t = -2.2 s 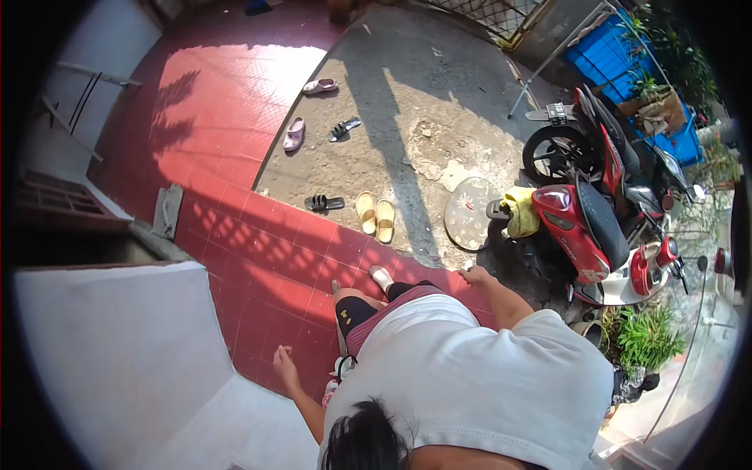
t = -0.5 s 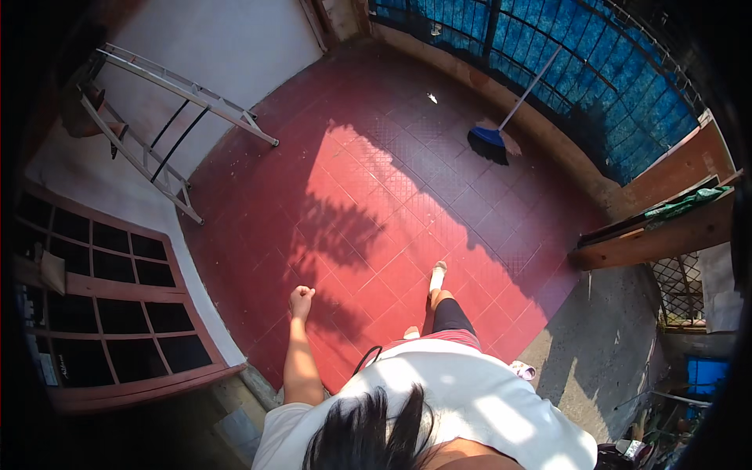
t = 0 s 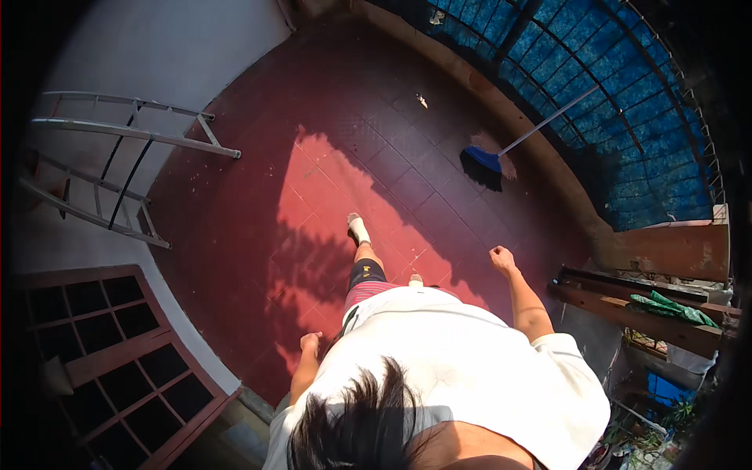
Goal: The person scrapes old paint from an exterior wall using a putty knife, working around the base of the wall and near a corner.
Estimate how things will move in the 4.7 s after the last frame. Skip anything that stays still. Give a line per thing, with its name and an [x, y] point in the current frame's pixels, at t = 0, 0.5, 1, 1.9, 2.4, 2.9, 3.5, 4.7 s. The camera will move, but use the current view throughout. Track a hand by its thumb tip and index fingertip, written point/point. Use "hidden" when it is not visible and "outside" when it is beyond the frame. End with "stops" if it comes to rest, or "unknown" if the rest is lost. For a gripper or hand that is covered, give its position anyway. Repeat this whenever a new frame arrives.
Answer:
left hand: [317, 333]/[316, 336] [249, 145]/[253, 149] [269, 165]/[270, 167] [287, 35]/[286, 37] [294, 47]/[295, 47] [294, 48]/[298, 43] [288, 48]/[292, 44] [298, 49]/[303, 48]
right hand: [490, 247]/[489, 249] [407, 197]/[412, 208] [364, 35]/[366, 35] [342, 20]/[350, 13] [334, 22]/[339, 12] [337, 20]/[340, 10] [339, 18]/[344, 9] [396, 42]/[408, 36]

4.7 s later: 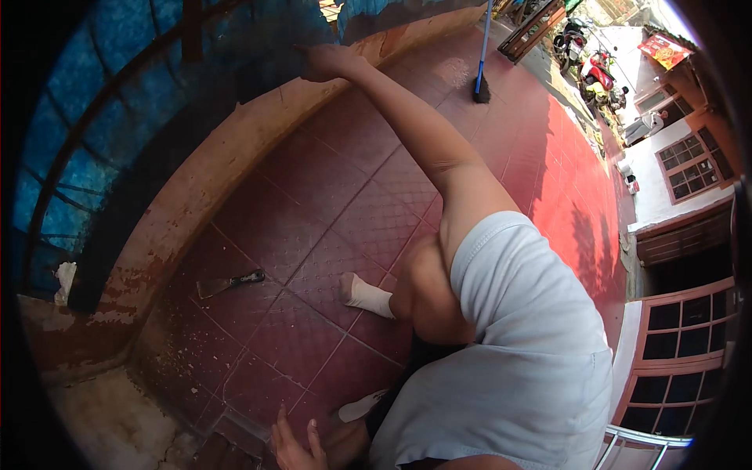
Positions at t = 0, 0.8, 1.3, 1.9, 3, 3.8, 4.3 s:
metal putty knife with dark handle: [231, 283] [231, 283] [231, 283] [231, 283] [186, 275] [53, 325] [134, 370]
left hand: [312, 420]/[281, 405] [318, 438]/[288, 434] [311, 437]/[302, 431] [295, 450]/[285, 450] [161, 433]/[149, 436] [161, 415]/[151, 416] [156, 428]/[148, 431]
right hand: [301, 73]/[294, 42] [329, 54]/[330, 28] [280, 144]/[281, 140] [270, 331]/[263, 326] [196, 274]/[204, 274] [65, 340]/[77, 339] [144, 359]/[132, 350]

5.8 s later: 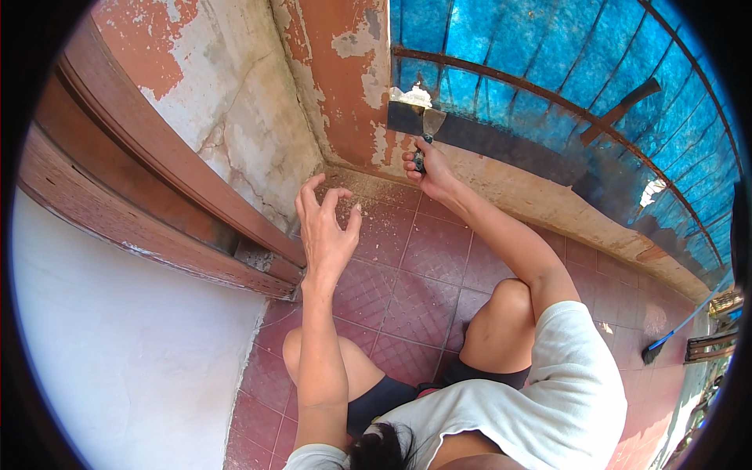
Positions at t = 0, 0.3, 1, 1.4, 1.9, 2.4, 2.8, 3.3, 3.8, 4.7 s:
metal putty knife with dark handle: [427, 140] [428, 137] [439, 173] [453, 175] [461, 180] [468, 176] [491, 190] [510, 187] [524, 177] [518, 179]
left hand: [354, 206]/[346, 195] [356, 203]/[349, 190] [364, 203]/[358, 191] [372, 206]/[365, 194] [375, 206]/[367, 192] [375, 206]/[365, 190] [369, 212]/[360, 196] [364, 222]/[358, 206] stops
right hand: [418, 135]/[414, 141] [418, 133]/[413, 139] [434, 168]/[431, 174] [446, 174]/[444, 180] [455, 177]/[451, 182] [462, 172]/[459, 178] [487, 189]/[485, 197] [512, 180]/[509, 187] [527, 168]/[523, 173] [523, 168]/[518, 172]

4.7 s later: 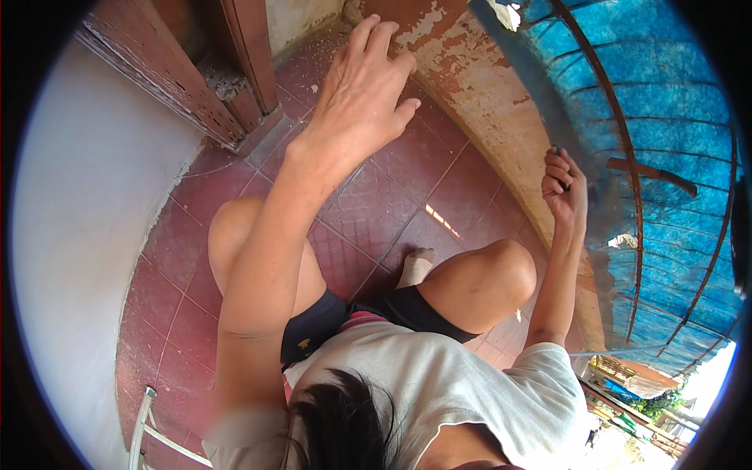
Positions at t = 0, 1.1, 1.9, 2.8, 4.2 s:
metal putty knife with dark handle: [555, 150] [525, 135] [563, 199] [575, 231] [585, 255]
left hand: [411, 92]/[408, 64] [400, 101]/[407, 74] [406, 111]/[415, 86] [408, 118]/[415, 96] unknown
right hand: [567, 146]/[561, 146] [532, 138]/[519, 138] [566, 203]/[554, 199] [579, 236]/[568, 233] [588, 259]/[578, 253]

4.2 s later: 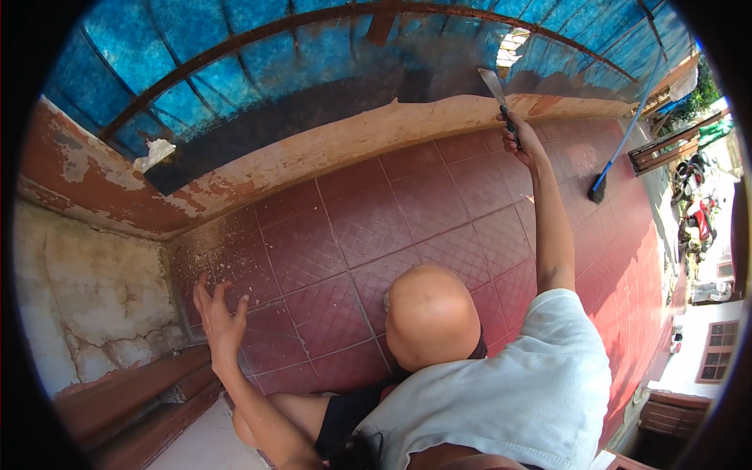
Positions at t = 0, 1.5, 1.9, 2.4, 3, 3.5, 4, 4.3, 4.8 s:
metal putty knife with dark handle: [503, 108] [340, 203] [189, 204] [188, 256] [166, 242] [158, 239] [166, 243] [166, 230] [156, 220]
right hand: [510, 107]/[497, 114] [354, 208]/[362, 208] [193, 213]/[197, 200] [181, 263]/[185, 267] [165, 249]/[169, 250] [157, 244]/[161, 245] [163, 247]/[167, 252] [161, 240]/[165, 240] [161, 233]/[165, 236]

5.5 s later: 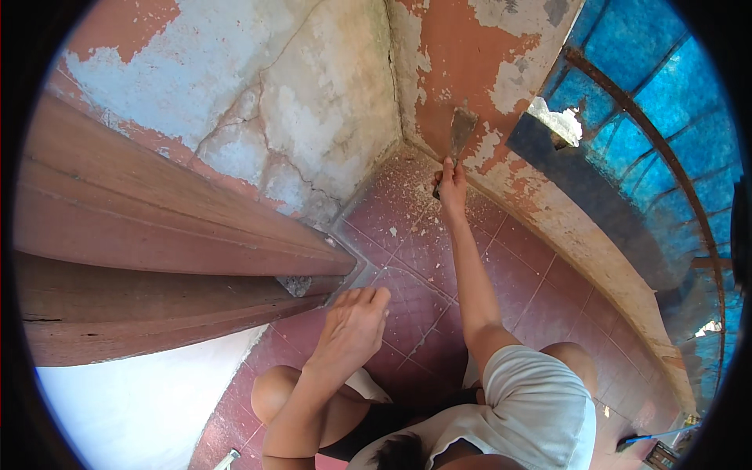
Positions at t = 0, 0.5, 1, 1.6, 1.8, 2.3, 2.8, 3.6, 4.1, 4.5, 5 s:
metal putty knife with dark handle: [455, 150] [456, 127] [451, 139] [454, 142] [453, 141] [453, 141] [452, 136] [451, 157] [452, 160] [450, 129] [437, 143]
right hand: [447, 152]/[439, 156] [447, 138]/[439, 143] [444, 144]/[437, 151] [446, 144]/[439, 151] [449, 145]/[442, 152] [447, 147]/[440, 155] [448, 146]/[444, 154] [445, 161]/[439, 167] [445, 159]/[439, 166] [443, 143]/[438, 149] [430, 143]/[424, 151]

